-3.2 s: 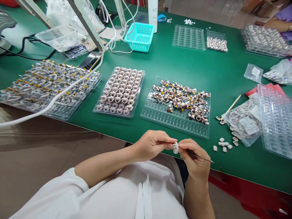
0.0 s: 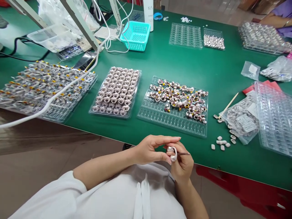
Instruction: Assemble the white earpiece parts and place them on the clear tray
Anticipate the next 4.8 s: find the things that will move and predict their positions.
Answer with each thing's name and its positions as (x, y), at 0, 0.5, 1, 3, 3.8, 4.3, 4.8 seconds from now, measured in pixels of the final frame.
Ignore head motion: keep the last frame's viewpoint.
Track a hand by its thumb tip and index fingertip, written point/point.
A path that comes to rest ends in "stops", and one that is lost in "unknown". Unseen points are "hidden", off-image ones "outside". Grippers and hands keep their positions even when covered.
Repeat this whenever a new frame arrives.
white ring-shaped earpiece: (173, 154) (170, 152) (169, 146) hidden (119, 106) stops
metal tweezers: (182, 154) (182, 157) (177, 152) hidden (205, 118) (195, 118) (191, 124)
white earpiece with yellow tab: hidden hidden hidden hidden (196, 117) (191, 116) (188, 117)
left hand: (171, 164)/(180, 140) (168, 158)/(174, 143) (171, 159)/(174, 139) (114, 108)/(117, 108) (153, 127)/(158, 123) (159, 130)/(164, 127) (159, 130)/(165, 127)
right hand: (170, 153)/(166, 147) (167, 153)/(163, 151) (170, 147)/(167, 141) unknown

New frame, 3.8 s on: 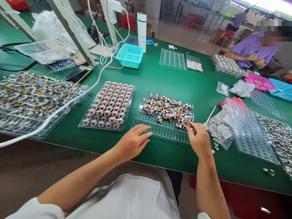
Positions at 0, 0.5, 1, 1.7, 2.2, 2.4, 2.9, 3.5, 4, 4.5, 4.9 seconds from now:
metal tweezers: (192, 128) (184, 128) (180, 135) (174, 147) (177, 162) (179, 157) (167, 155) (174, 156) (170, 160) (169, 152) (169, 156)
white earpiece with yellow tab: (185, 127) (180, 126) (178, 128) (162, 151) (156, 152) (157, 152) (159, 152) stops
left hand: (146, 139)/(151, 135) (152, 141)/(157, 138) (152, 142)/(157, 138) (161, 158)/(164, 149) (158, 151)/(159, 149) (157, 150)/(160, 148) (159, 152)/(161, 149) (160, 151)/(164, 149) (163, 151)/(162, 150) (158, 154)/(163, 151) (159, 153)/(163, 152)
right hand: (189, 127)/(189, 123) (181, 127)/(178, 124) (179, 128)/(177, 126) (164, 151)/(166, 150) (166, 159)/(164, 156) (167, 157)/(167, 154) (165, 156)/(163, 152) (166, 155)/(164, 156) (164, 157)/(162, 155) stops

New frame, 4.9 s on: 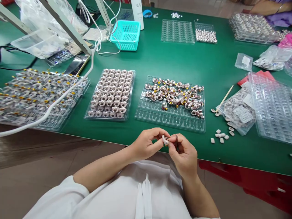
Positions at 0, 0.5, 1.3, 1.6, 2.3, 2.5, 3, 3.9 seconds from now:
metal tweezers: (177, 143) (175, 147) (175, 144) (175, 144) (177, 135) (176, 135) (173, 134) (175, 145)
left hand: (165, 140)/(169, 139) (168, 145)/(168, 139) (167, 141)/(166, 139) (166, 142)/(166, 140) (169, 141)/(170, 136) (167, 142)/(167, 136) (166, 140)/(167, 138) (165, 141)/(163, 137)

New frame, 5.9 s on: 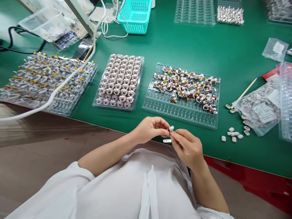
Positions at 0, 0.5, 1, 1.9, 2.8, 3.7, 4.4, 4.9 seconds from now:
metal tweezers: (170, 141) (171, 139) (172, 147) (172, 147) (201, 140) (198, 145) (190, 143) (197, 139)
left hand: (171, 134)/(170, 129) (173, 132)/(171, 128) (172, 132)/(171, 129) (171, 131)/(172, 129) (174, 128)/(172, 126) (171, 127)/(171, 125) (173, 127)/(172, 125) (173, 130)/(173, 130)
right hand: (174, 138)/(169, 133) (175, 136)/(169, 131) (173, 137)/(169, 133) (172, 137)/(167, 134) (191, 137)/(186, 130) (189, 142)/(190, 137) (186, 143)/(186, 138) (193, 139)/(190, 137)

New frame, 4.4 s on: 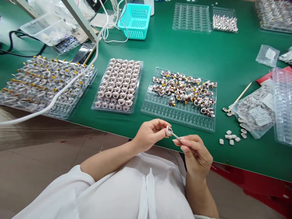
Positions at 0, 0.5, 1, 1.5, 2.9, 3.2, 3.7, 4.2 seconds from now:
metal tweezers: (188, 146) (195, 143) (186, 138) (185, 138) (194, 137) (193, 140) (192, 138) (193, 137)
white earpiece with yellow tab: (169, 131) (170, 135) (172, 135) (173, 135) (173, 135) (174, 135) (174, 134) (175, 137)
left hand: (172, 130)/(170, 128) (171, 134)/(172, 133) (175, 134)/(174, 134) (174, 136)/(176, 133) (177, 135)/(176, 132) (176, 135)/(175, 132) (174, 135)/(175, 132) (176, 136)/(176, 134)
right hand: (184, 146)/(184, 142) (191, 142)/(188, 140) (180, 138)/(178, 135) (175, 136)/(176, 134) (178, 139)/(178, 136) (179, 140)/(178, 140) (178, 138)/(176, 138) (178, 137)/(178, 138)

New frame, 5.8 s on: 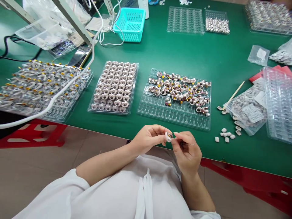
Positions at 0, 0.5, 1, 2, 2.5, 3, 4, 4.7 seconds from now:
metal tweezers: (182, 144) (210, 143) (196, 144) (194, 140) (187, 176) (254, 139) hidden hidden
white earpiece with yellow tab: (168, 137) (165, 134) (166, 134) (166, 144) (169, 139) (171, 134) stops
left hand: (172, 138)/(171, 136) (170, 135)/(168, 133) (168, 135)/(168, 132) (167, 146)/(169, 145) (173, 141)/(171, 141) (175, 135)/(172, 136) stops
right hand: (175, 141)/(175, 136) (215, 143)/(196, 137) (189, 143)/(187, 139) (188, 141)/(184, 140) (181, 160)/(174, 164) (251, 142)/(244, 132) (238, 115)/(234, 114) (233, 122)/(226, 118)

